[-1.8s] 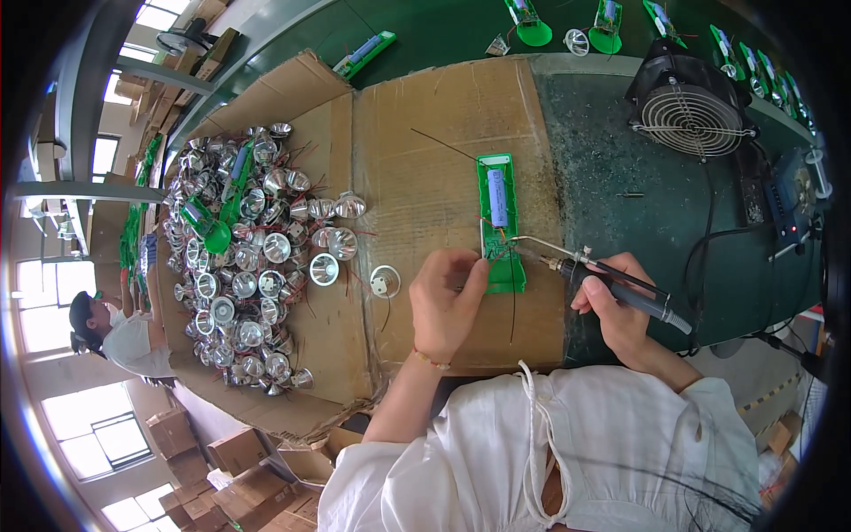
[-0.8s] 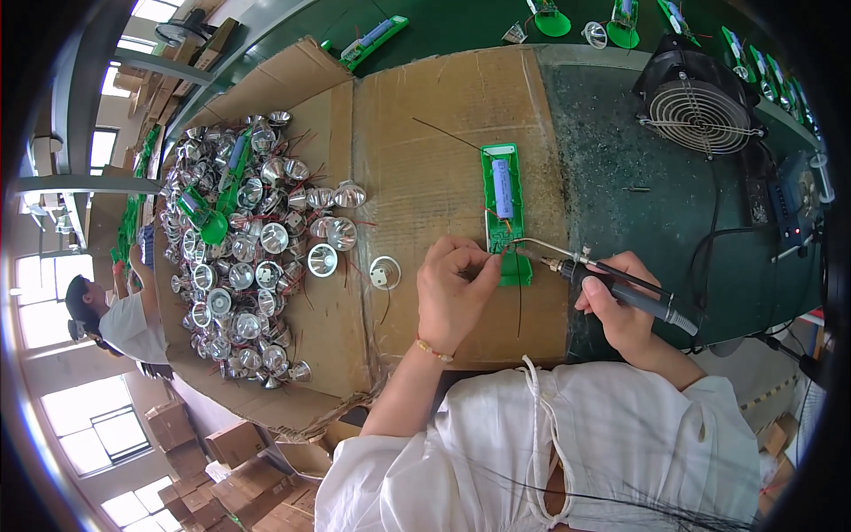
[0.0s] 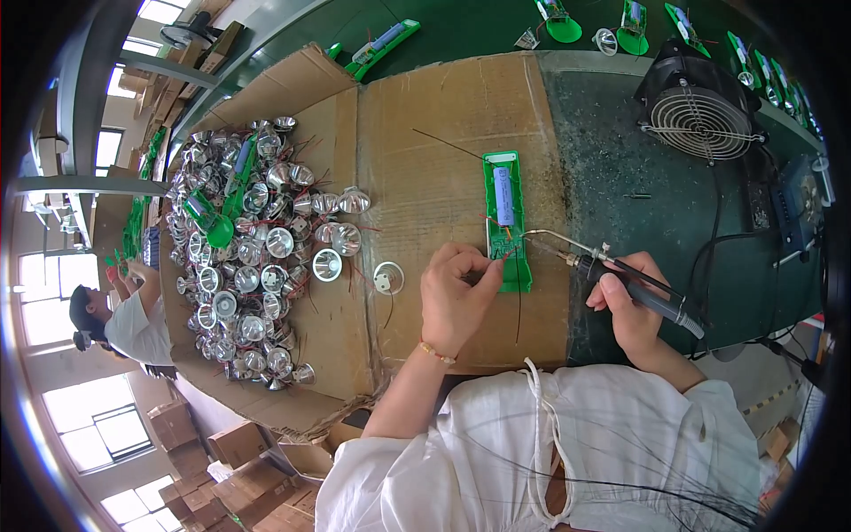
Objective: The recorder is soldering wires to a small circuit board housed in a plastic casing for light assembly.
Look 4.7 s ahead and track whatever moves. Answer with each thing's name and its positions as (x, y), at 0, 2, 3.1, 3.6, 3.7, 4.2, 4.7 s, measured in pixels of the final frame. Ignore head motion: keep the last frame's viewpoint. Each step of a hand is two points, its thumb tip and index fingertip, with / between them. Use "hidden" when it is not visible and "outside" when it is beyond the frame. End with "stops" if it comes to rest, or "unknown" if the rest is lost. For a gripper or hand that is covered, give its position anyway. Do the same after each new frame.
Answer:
soldering iron with solder feeder: (630, 287) (651, 265) (594, 296) (597, 299) (602, 297) (596, 295) (588, 287)
left hand: (495, 264)/(490, 265) (302, 222)/(298, 220) (473, 267)/(467, 273) (475, 267)/(467, 273) (475, 267)/(467, 274) (469, 265)/(462, 270) (470, 260)/(465, 263)
right hand: (605, 273)/(609, 267) (631, 245)/(630, 242) (565, 288)/(573, 278) (569, 289)/(578, 280) (578, 285)/(583, 277) (567, 286)/(575, 280) (557, 276)/(563, 272)

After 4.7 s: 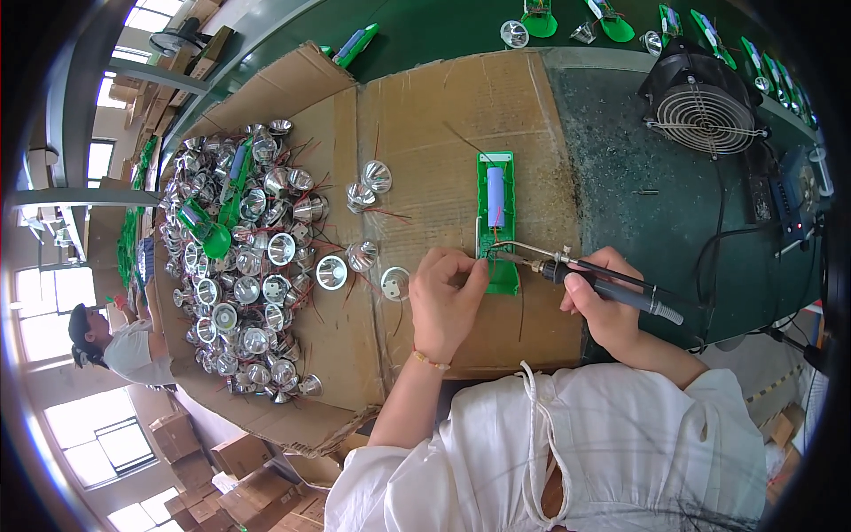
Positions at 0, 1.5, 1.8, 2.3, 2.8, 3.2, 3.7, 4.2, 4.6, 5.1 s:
soldering iron with solder feeder: (601, 285) (646, 255) (654, 258) (668, 261) (655, 276) (612, 282) (607, 269) (619, 275) (621, 279) (621, 282)
green casing with battery and circuit board: (235, 178) (244, 158) (276, 165) (500, 207) stops
left hand: (480, 261)/(475, 265) (255, 157)/(232, 160) (282, 155)/(262, 152) (506, 188)/(462, 156) (423, 222)/(416, 217) (481, 246)/(473, 250) (481, 245)/(476, 249) (488, 245)/(478, 243) stops
right hand: (570, 274)/(576, 270) (617, 238)/(618, 237) (626, 234)/(623, 230) (644, 233)/(640, 229) (626, 255)/(628, 252) (580, 273)/(589, 267) (576, 255)/(580, 253) (590, 260)/(593, 258) (594, 264)/(596, 262) (592, 269)/(596, 263)

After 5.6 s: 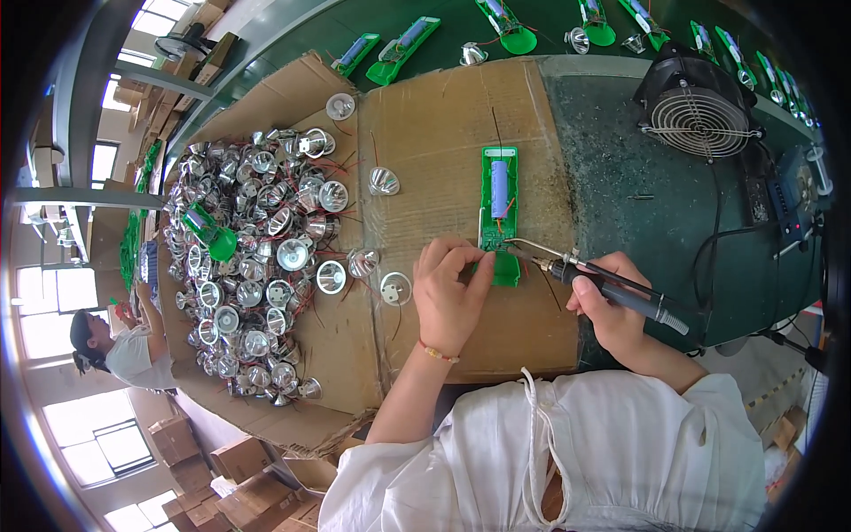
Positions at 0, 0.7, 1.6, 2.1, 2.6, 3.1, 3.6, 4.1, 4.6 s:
soldering iron with solder feeder: (610, 290) (631, 283) (656, 274) (660, 269) (660, 264) (667, 259) stops
green casing with battery and circuit board: (499, 215) (499, 215) (479, 17) (516, 3) stops
green casing with battery and circuit board: (403, 49) (403, 49) (403, 49) (440, 101) (450, 211) (497, 262) stops
small white strip board: hidden hidden hidden (441, 27) (500, 73) (500, 73) (496, 80) (511, 172) (532, 197)
silver reflector cup with wires: hidden hidden (467, 48) (517, 32) stops
left hand: (489, 256)/(482, 259) (492, 252)/(483, 256) (439, 42)/(436, 36) (443, 126)/(435, 91) (441, 266)/(439, 232) (463, 283)/(445, 255) (483, 81)/(490, 73) (493, 179)/(488, 174) (505, 198)/(511, 190)
right hand: (576, 277)/(585, 274) (601, 268)/(605, 262) (624, 252)/(627, 252) (627, 248)/(630, 247) (631, 239)/(631, 240) (638, 233)/(637, 235) stops

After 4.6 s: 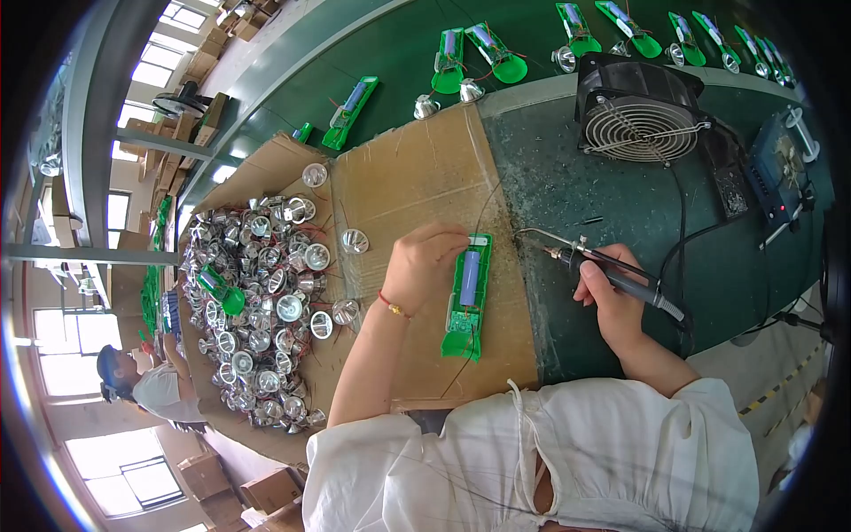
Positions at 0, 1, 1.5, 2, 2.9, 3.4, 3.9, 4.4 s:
small white strip board: (476, 241) (454, 247) (452, 246) (446, 244) (436, 241) (417, 236) (446, 247) (448, 242)
left hand: (457, 243)/(461, 236) (446, 253)/(447, 242) (437, 246)/(437, 241) (433, 259)/(437, 250) (420, 237)/(416, 234) (414, 245)/(410, 237) (432, 245)/(429, 237) (436, 230)/(418, 234)

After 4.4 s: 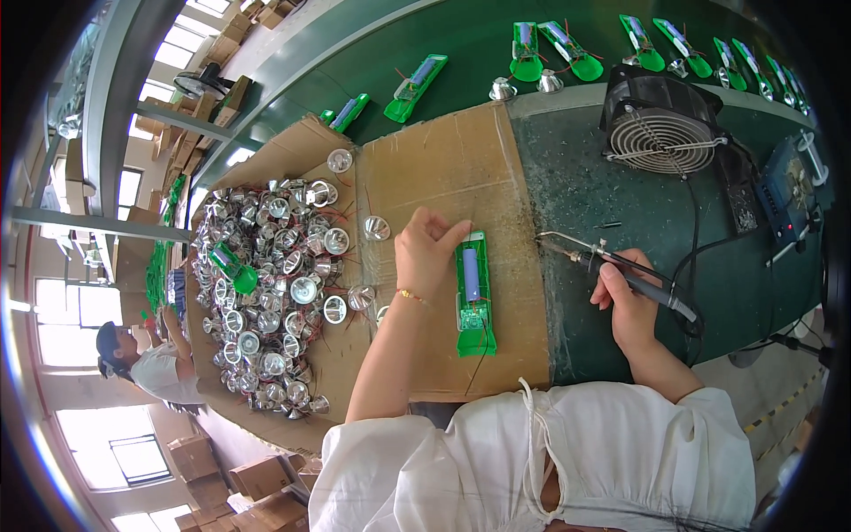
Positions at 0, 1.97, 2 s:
soldering iron with solder feeder: (640, 285) (590, 350) (590, 349)
left hand: (460, 223)/(441, 226) (477, 332)/(474, 333) (478, 332)/(474, 333)
right hand: (607, 262)/(608, 263) (559, 341)/(566, 332) (558, 340)/(565, 331)

